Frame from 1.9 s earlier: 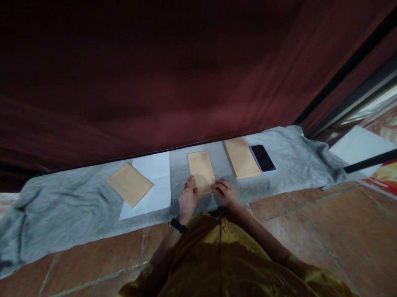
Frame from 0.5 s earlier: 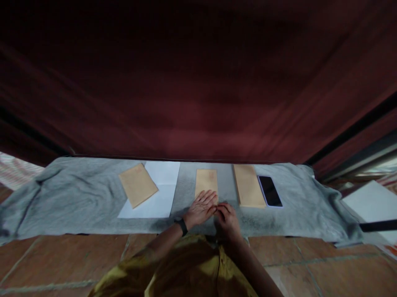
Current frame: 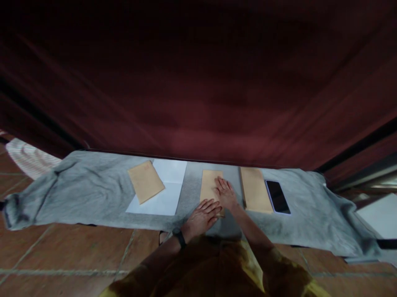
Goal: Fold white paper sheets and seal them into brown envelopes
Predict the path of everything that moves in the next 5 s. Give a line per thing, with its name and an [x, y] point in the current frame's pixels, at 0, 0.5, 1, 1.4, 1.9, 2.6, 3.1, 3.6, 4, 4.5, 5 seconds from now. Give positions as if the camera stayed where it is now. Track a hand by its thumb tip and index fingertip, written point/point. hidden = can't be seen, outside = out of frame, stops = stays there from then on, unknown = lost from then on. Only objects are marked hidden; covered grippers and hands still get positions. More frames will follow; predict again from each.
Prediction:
brown envelope: [212, 192] [212, 191] [212, 191] [212, 190] [212, 191] [213, 190] [219, 181] [215, 191] [214, 189] [214, 190] [215, 187]
left hand: [217, 219]/[222, 210] [212, 212]/[218, 208] [210, 211]/[214, 207] [207, 212]/[214, 204] [226, 192]/[225, 181] [204, 211]/[201, 197] [222, 203]/[215, 189] [212, 210]/[210, 196] [213, 201]/[213, 190] [226, 187]/[225, 177] [221, 208]/[226, 197]
right hand: [216, 189]/[214, 180] [227, 207]/[221, 198] [218, 227]/[214, 212] [214, 227]/[214, 211] [215, 226]/[214, 211] [212, 222]/[213, 211] [227, 204]/[222, 203] unknown

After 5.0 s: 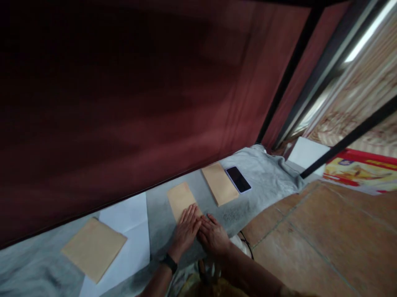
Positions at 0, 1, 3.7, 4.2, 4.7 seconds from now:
brown envelope: [184, 205] [184, 204] [222, 184] stops
left hand: [197, 222]/[199, 208] [196, 252]/[192, 232] [185, 239]/[186, 238] [164, 252]/[168, 245] [147, 263]/[144, 254]
right hand: [199, 235]/[194, 226] [186, 221]/[183, 212] [227, 197]/[230, 202] [228, 200]/[231, 203] unknown

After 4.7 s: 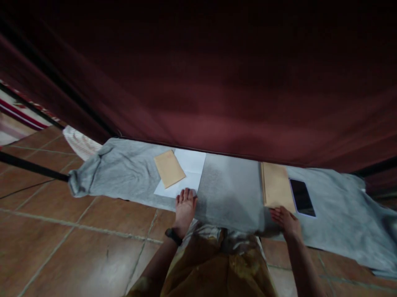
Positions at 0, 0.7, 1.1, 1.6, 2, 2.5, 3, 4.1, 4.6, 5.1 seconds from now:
white paper sheet: [186, 174] [219, 185] [226, 188] stops
left hand: [194, 199]/[194, 192] [235, 219]/[236, 210] [220, 208]/[216, 194] [225, 183]/[226, 173] [223, 173]/[220, 165] [214, 169]/[211, 161] [216, 197]/[216, 186] [224, 193]/[226, 183] [215, 186]/[212, 176] [226, 175]/[224, 166]

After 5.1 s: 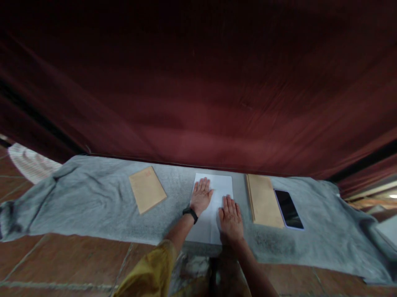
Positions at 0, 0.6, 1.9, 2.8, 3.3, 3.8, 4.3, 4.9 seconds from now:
white paper sheet: [211, 206] [211, 206] [211, 206] [212, 207] [208, 207] [207, 206] [206, 212] [204, 215]
left hand: [212, 191]/[210, 182] [199, 217]/[198, 204] [199, 252]/[203, 230] [192, 239]/[201, 231] [189, 214]/[192, 213] [189, 191]/[189, 191] [185, 219]/[184, 204] [199, 217]/[200, 204]
right hand: [223, 211]/[225, 198] [222, 211]/[224, 198] [210, 161]/[208, 157] [239, 234]/[231, 222] [234, 230]/[229, 220] [226, 224]/[223, 220] [231, 224]/[229, 213] [207, 216]/[205, 205]

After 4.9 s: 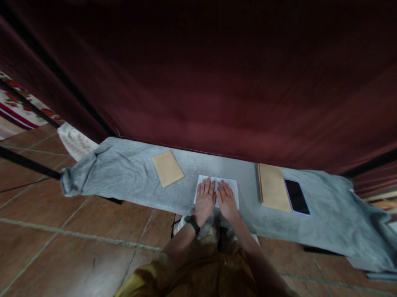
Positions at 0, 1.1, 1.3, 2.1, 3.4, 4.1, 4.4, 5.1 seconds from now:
left hand: [212, 194]/[213, 184] [211, 191]/[207, 179] [209, 191]/[204, 180] [203, 195]/[198, 185] unknown
right hand: [219, 194]/[218, 185] [223, 193]/[226, 183] [220, 191]/[221, 183] [226, 201]/[228, 189] [236, 197]/[239, 192] [215, 192]/[211, 188] [215, 186]/[213, 180] [219, 212]/[216, 204]

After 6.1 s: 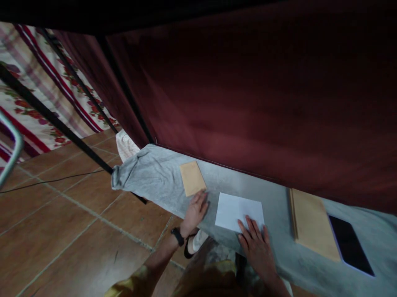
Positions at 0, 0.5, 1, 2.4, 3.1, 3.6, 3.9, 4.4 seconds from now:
brown envelope: [192, 178] [194, 177] hidden [198, 186] stops
left hand: [207, 205]/[208, 196] [191, 187]/[186, 182] unknown
right hand: [241, 239]/[239, 222] [242, 237]/[238, 223] [244, 232]/[240, 221] [244, 217]/[246, 207] [244, 216]/[247, 206] [249, 219]/[252, 208] [251, 221]/[253, 209] [263, 221]/[265, 213]

